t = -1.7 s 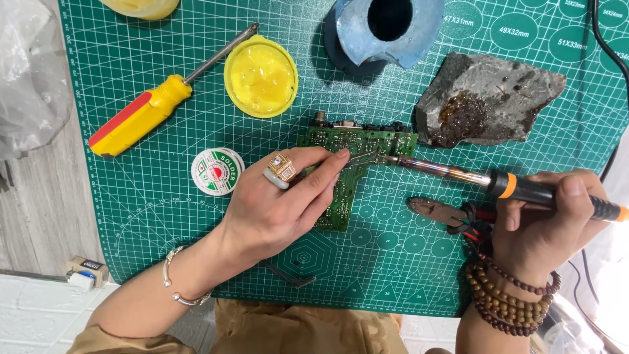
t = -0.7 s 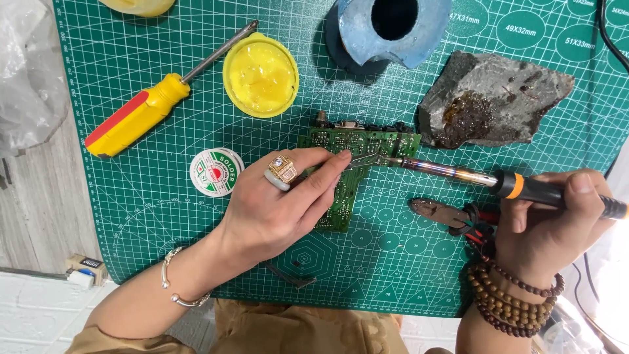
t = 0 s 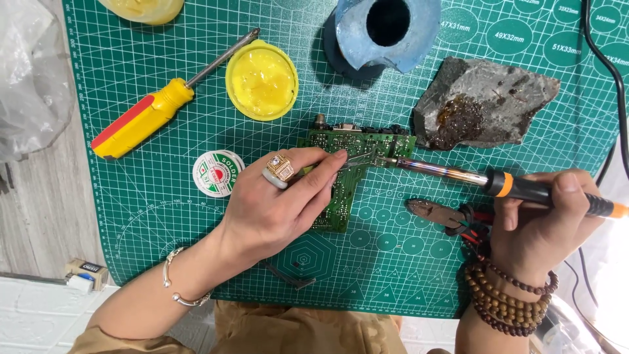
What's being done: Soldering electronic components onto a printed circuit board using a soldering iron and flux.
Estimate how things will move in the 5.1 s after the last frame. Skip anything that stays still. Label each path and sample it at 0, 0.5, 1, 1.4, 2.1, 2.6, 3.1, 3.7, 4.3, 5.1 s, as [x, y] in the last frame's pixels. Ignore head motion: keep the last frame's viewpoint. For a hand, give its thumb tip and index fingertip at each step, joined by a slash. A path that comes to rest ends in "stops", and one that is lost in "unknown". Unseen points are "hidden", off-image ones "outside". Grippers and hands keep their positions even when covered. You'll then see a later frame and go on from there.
right hand: [569, 180]/[553, 201] [580, 181]/[560, 195] [580, 181]/[557, 192] [581, 183]/[555, 193] [576, 182]/[552, 191] [568, 187]/[551, 189] [562, 185]/[547, 188] [562, 185]/[548, 188] [564, 183]/[545, 189] [561, 184]/[540, 189]

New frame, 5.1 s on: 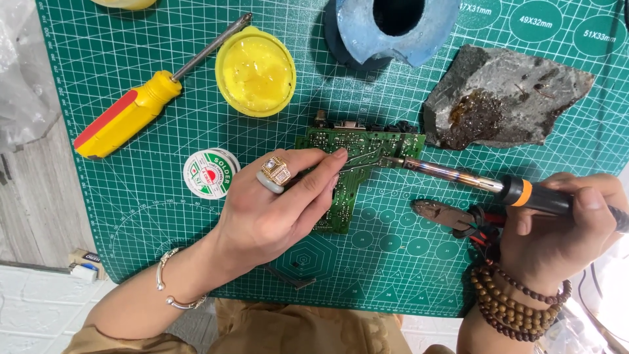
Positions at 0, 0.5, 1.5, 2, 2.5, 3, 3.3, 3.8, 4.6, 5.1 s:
black and orange soldering iron: [523, 194] [522, 194] [531, 207] [530, 211] [522, 206] [522, 207] [525, 207] [528, 206] [526, 200] [523, 198]
right hand: [591, 194]/[566, 197] [591, 195]/[565, 197] [593, 215]/[575, 203] [585, 229]/[579, 207] [577, 224]/[570, 204] [578, 226]/[572, 206] [581, 226]/[577, 206] [585, 227]/[581, 208] [587, 218]/[573, 199] [583, 214]/[569, 198]

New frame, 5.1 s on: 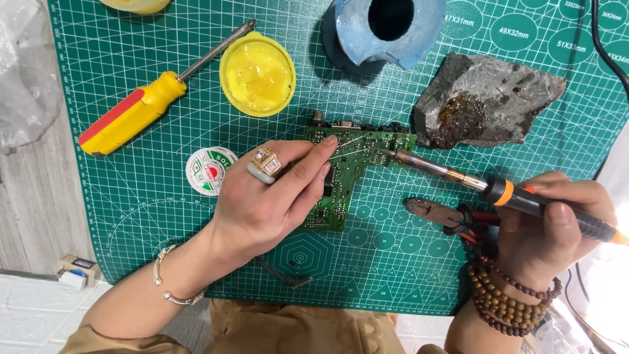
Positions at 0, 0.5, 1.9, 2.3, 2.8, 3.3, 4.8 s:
black and orange soldering iron: [505, 194] [507, 197] [518, 197] [522, 204] [509, 202] [513, 203] [523, 187]
curved metal tweezers: [325, 153] [326, 154] [326, 160] [323, 165] [332, 172] [339, 174] [339, 183]
left hand: [321, 162]/[333, 139] [321, 162]/[333, 140] [318, 165]/[330, 146] [321, 172]/[326, 153] [329, 178]/[333, 159] [334, 179]/[339, 159] [341, 191]/[353, 173]
right hand: [559, 205]/[547, 192] [561, 205]/[549, 195] [578, 202]/[558, 198] [574, 220]/[562, 202] [559, 223]/[550, 203] [569, 222]/[554, 204] [582, 206]/[562, 189]

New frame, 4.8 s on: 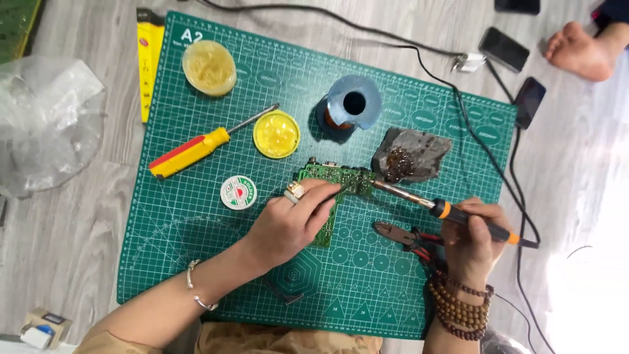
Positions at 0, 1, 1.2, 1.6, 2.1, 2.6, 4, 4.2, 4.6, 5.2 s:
black and orange soldering iron: [445, 209] [487, 208] [489, 208] [494, 205] [500, 202] [500, 198] [488, 210] [486, 211] [491, 212] [485, 211]
curved metal tweezers: [332, 193] [333, 196] [333, 196] [333, 194] [333, 193] [324, 189] [326, 179] stops
left hand: [334, 199]/[341, 185] [331, 204]/[338, 187] [332, 203]/[338, 186] [331, 203]/[338, 186] [331, 202]/[339, 186] [324, 196]/[334, 177] [323, 187]/[332, 171] stops
right hand: [477, 216]/[467, 209] [522, 214]/[507, 210] [524, 214]/[510, 209] [530, 211]/[511, 209] [535, 210]/[516, 207] [538, 204]/[521, 207] [529, 228]/[516, 225] [529, 231]/[515, 226] [532, 231]/[520, 227] [524, 231]/[513, 227]

